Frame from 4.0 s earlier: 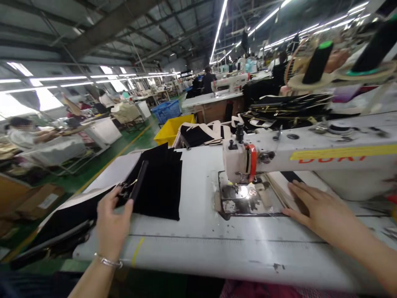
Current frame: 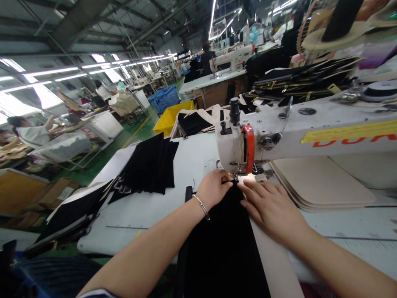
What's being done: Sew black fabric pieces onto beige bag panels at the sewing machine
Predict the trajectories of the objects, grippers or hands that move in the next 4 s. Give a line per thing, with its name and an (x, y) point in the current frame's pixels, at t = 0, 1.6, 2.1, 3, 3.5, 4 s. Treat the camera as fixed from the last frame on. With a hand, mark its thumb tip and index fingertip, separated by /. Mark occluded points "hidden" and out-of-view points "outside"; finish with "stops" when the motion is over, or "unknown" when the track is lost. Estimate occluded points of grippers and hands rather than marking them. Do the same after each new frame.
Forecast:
beige bag panel with black stripe: (273, 257) (267, 236) (265, 233) (256, 197) (250, 185) (247, 180)
black fabric piece with zipper: (222, 244) (219, 235) (219, 228) (214, 190) (211, 172) (208, 160)
left hand: (230, 184)/(232, 183) outside (248, 256)/(255, 228) (241, 243)/(249, 239) (235, 214)/(244, 211) (232, 189)/(238, 190)
right hand: (245, 203)/(240, 186) outside/(267, 287) unknown

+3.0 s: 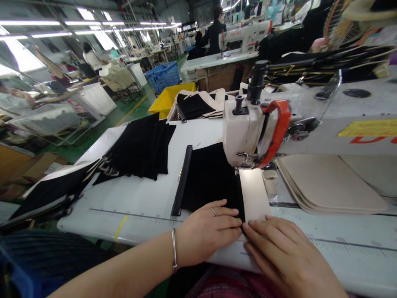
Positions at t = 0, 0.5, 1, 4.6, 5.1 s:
beige bag panel with black stripe: (254, 192) (251, 180) (249, 174) (44, 176) (44, 176)
black fabric piece with zipper: (210, 180) (208, 162) (207, 149) (50, 192) (50, 192)
beige bag panel: (329, 184) (329, 184) (329, 184) (254, 252) (249, 242)
left hand: (235, 239)/(243, 235) (231, 208)/(240, 206) (230, 182)/(236, 183) (240, 204)/(244, 192) (238, 193)/(243, 184)
right hand: (253, 245)/(243, 230) (248, 219)/(242, 203) (244, 198)/(240, 183) unknown

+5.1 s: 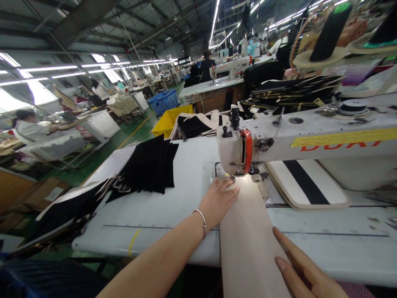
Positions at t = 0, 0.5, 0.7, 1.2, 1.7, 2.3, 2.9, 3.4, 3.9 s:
beige bag panel: (249, 240) (249, 235) (249, 233) (250, 243) (249, 242) (249, 242) (267, 249) stops
black fabric piece with zipper: (146, 162) (146, 162) (141, 162) (144, 161) (164, 189) (148, 196) (221, 240) stops
left hand: (237, 199)/(241, 190) (162, 176)/(160, 168) (156, 174)/(154, 168) (142, 161)/(144, 157) (173, 168)/(169, 161) (163, 156)/(168, 163) (229, 185)/(229, 184) (233, 197)/(236, 192) (232, 198)/(237, 191)

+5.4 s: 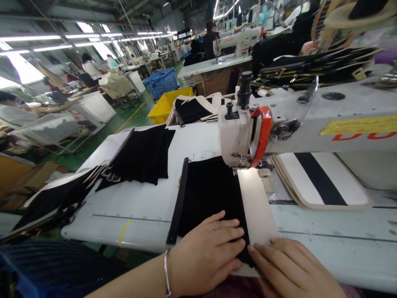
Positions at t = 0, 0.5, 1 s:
beige bag panel: (257, 207) (254, 192) (250, 181)
black fabric piece with zipper: (211, 205) (210, 181) (206, 164)
left hand: (242, 261)/(250, 245) (233, 235)/(243, 232) (229, 206)/(239, 203)

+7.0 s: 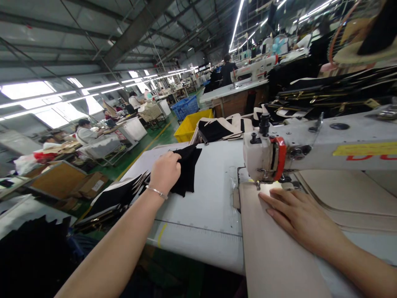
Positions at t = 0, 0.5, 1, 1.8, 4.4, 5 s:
beige bag panel with black stripe: (276, 247) (289, 257) (299, 269) (297, 265) (286, 227) (280, 208)
black fabric piece with zipper: (177, 166) (228, 236) (241, 249) (243, 246) (238, 220) (236, 196)
left hand: (180, 166)/(186, 165) (225, 187)/(221, 184) (252, 192)/(252, 192) (258, 203)/(262, 199) (269, 252)/(276, 237) (262, 254)/(272, 251)
right hand: (271, 213)/(263, 196) (269, 211)/(262, 196) (270, 211)/(262, 194) (267, 214)/(262, 196) (295, 297)/(282, 276) (283, 262)/(271, 242)

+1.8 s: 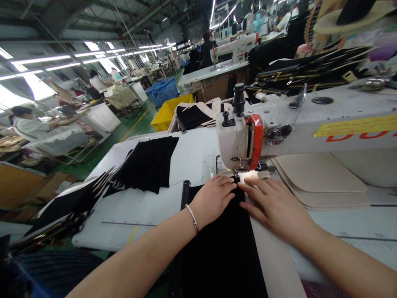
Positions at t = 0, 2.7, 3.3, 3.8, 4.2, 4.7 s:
beige bag panel with black stripe: (272, 252) (262, 217) (257, 197) (253, 185) (251, 178) (250, 175)
black fabric piece with zipper: (220, 242) (215, 215) (213, 189) (210, 170) (207, 157) (207, 152)
left hand: (236, 194)/(240, 189) (245, 246)/(252, 228) (239, 247)/(249, 243) (236, 213)/(243, 208) (232, 191)/(238, 190) (231, 181)/(237, 180)
right hand: (244, 204)/(240, 186) (269, 289)/(257, 269) (259, 253)/(247, 235) (253, 227)/(244, 208) (247, 208)/(241, 191) (244, 198)/(240, 182)

